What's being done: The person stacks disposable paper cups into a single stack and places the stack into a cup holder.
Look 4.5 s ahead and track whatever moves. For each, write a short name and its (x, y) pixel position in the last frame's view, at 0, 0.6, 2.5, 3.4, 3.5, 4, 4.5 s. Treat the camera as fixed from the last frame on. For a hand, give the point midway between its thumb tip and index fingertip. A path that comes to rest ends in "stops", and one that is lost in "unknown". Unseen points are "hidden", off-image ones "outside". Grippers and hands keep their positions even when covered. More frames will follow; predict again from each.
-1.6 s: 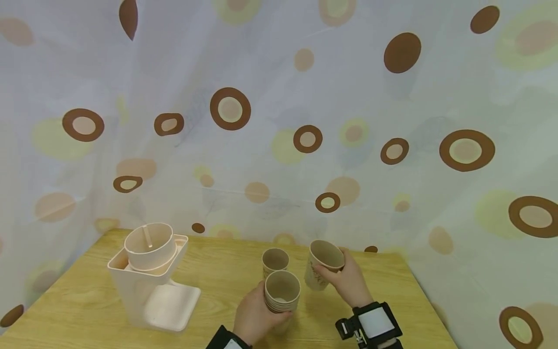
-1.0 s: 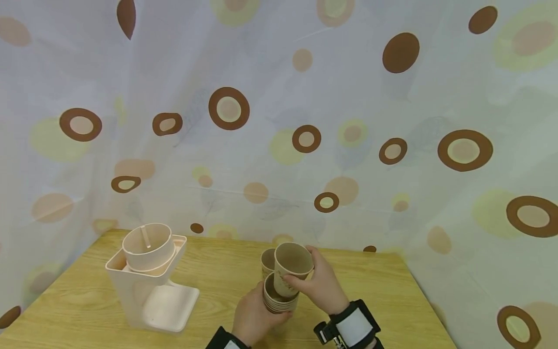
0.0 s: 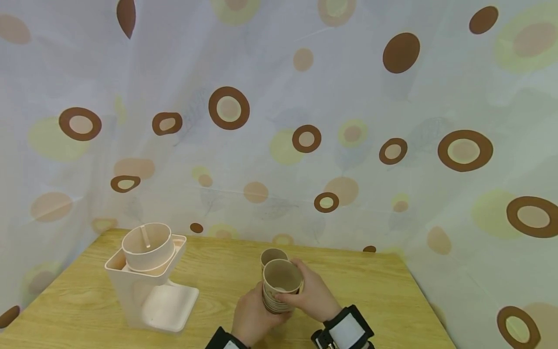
stack of brown paper cups: (277, 303) (277, 304) (274, 296) (268, 292) (268, 291) (271, 290) (275, 286)
brown paper cup: (282, 281) (281, 286) (275, 286) (268, 284) (268, 283) (271, 281) (276, 277)
brown paper cup: (272, 256) (272, 256) (272, 256) (283, 260) (289, 260) (302, 263) (305, 251)
left hand: (289, 293) (288, 293) (284, 292) (277, 290) (276, 289) (279, 285) (283, 283)

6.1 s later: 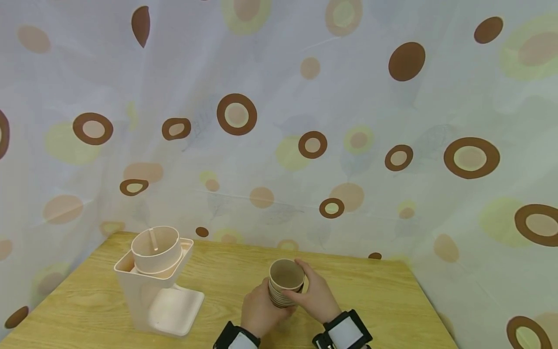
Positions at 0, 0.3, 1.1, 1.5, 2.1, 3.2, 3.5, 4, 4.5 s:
stack of brown paper cups: (283, 296) (283, 296) (283, 296) (284, 298) (285, 296) (192, 227) (150, 209) (139, 207) (147, 217)
brown paper cup: (286, 279) (286, 279) (286, 281) (287, 282) (287, 282) (187, 205) (139, 187) (127, 183) (140, 199)
left hand: (293, 289) (293, 289) (291, 289) (292, 288) (292, 288) (207, 221) (167, 202) (152, 199) (161, 215)
right hand: (294, 270) (293, 270) (293, 272) (294, 273) (294, 274) (315, 265) (311, 266) (312, 267) (316, 269)

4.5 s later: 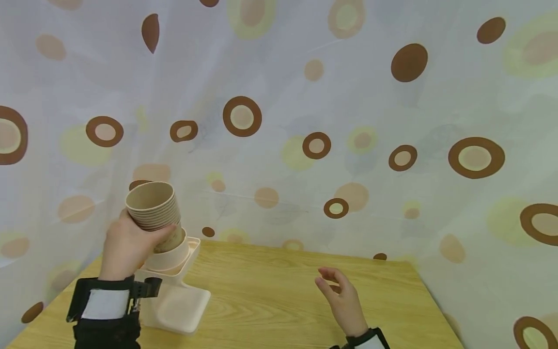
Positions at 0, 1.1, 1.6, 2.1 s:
stack of brown paper cups: (157, 216) (161, 227) stops
brown paper cup: (150, 199) (157, 215) (157, 216) (160, 219)
left hand: (170, 214) (177, 230) (170, 219) (169, 217)

